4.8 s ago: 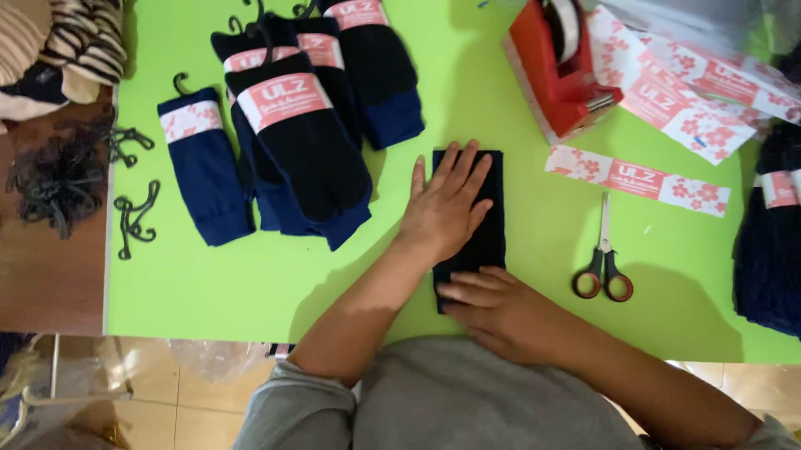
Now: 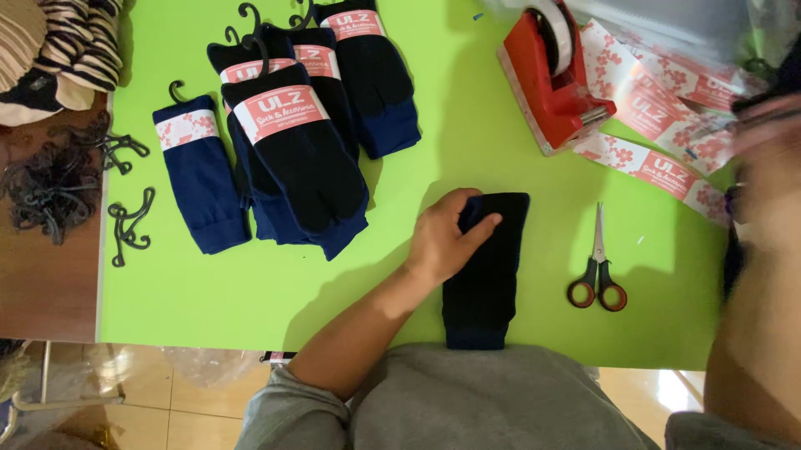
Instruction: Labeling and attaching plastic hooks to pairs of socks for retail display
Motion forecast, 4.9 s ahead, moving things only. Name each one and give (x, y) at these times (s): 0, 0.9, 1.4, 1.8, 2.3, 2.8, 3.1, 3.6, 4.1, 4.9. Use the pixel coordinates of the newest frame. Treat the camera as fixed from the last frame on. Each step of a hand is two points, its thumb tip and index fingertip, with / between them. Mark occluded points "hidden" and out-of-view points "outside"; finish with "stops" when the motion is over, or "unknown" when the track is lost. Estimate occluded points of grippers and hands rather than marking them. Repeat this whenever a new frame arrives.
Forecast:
black and navy sock pair: (486, 269) (478, 259) (473, 262) (473, 262) (473, 259) (482, 189) stops
pink and white ULZ paper label: (661, 174) (636, 158) (482, 237) (474, 213) (475, 224) (488, 239) (482, 235) (484, 236) (485, 238) (487, 226)
black plastic hook: hidden (488, 162) (488, 162) (488, 162) (483, 228) (479, 287) (483, 285) (481, 283) (482, 287) (519, 280)
left hand: (496, 219)/(481, 197) (478, 228)/(473, 178) (458, 242)/(454, 213) (443, 223)/(436, 214) (455, 222)/(445, 193) (439, 251)/(457, 239) (462, 246)/(464, 222) (476, 255)/(480, 229) (477, 248)/(484, 222) (448, 214)/(474, 208)
right hand: (698, 161)/(682, 165) (619, 165)/(639, 136) (510, 239)/(503, 226) (506, 213)/(505, 201) (508, 226)/(510, 201) (544, 246)/(523, 235) (494, 239)/(486, 218) (540, 194)/(532, 178) (597, 138)/(596, 133) (523, 253)/(502, 225)

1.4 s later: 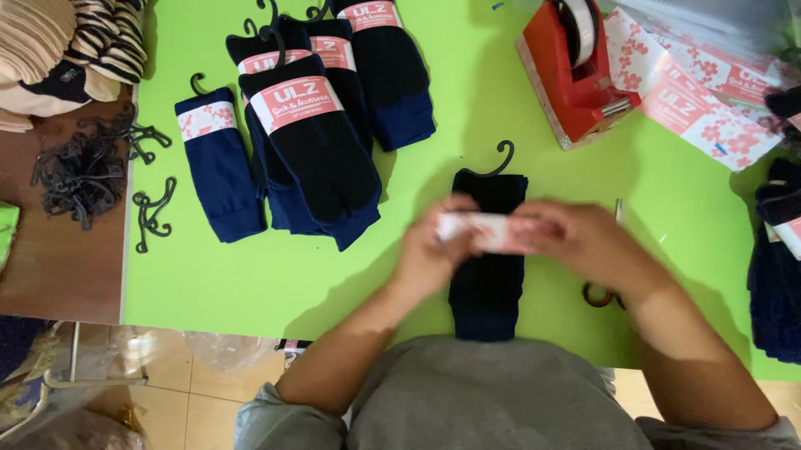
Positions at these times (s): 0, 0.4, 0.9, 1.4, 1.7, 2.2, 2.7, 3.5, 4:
black and navy sock pair: (488, 260) (488, 260) (489, 254) (500, 183) (500, 181) (500, 179) (500, 182) (498, 182) (400, 103)
pink and white ULZ paper label: (498, 233) (491, 207) (491, 218) (505, 234) (499, 230) (501, 231) (501, 233) (504, 221) (391, 51)
black plastic hook: (503, 156) (503, 156) (498, 223) (494, 282) (499, 281) (496, 279) (497, 283) (536, 276) outside
left hand: (474, 236)/(471, 207) (459, 217)/(452, 208) (471, 216)/(462, 186) (454, 245)/(473, 234) (477, 241)/(480, 217) (492, 250)/(496, 224) (493, 243)/(501, 217) (464, 208)/(492, 203) (208, 161)/(166, 160)
right hand: (528, 235)/(521, 221) (524, 209)/(523, 196) (526, 221)/(528, 196) (563, 243)/(541, 231) (511, 234)/(503, 213) (560, 189)/(553, 172) (623, 132)/(622, 126) (541, 250)/(520, 221) (396, 61)/(415, 22)

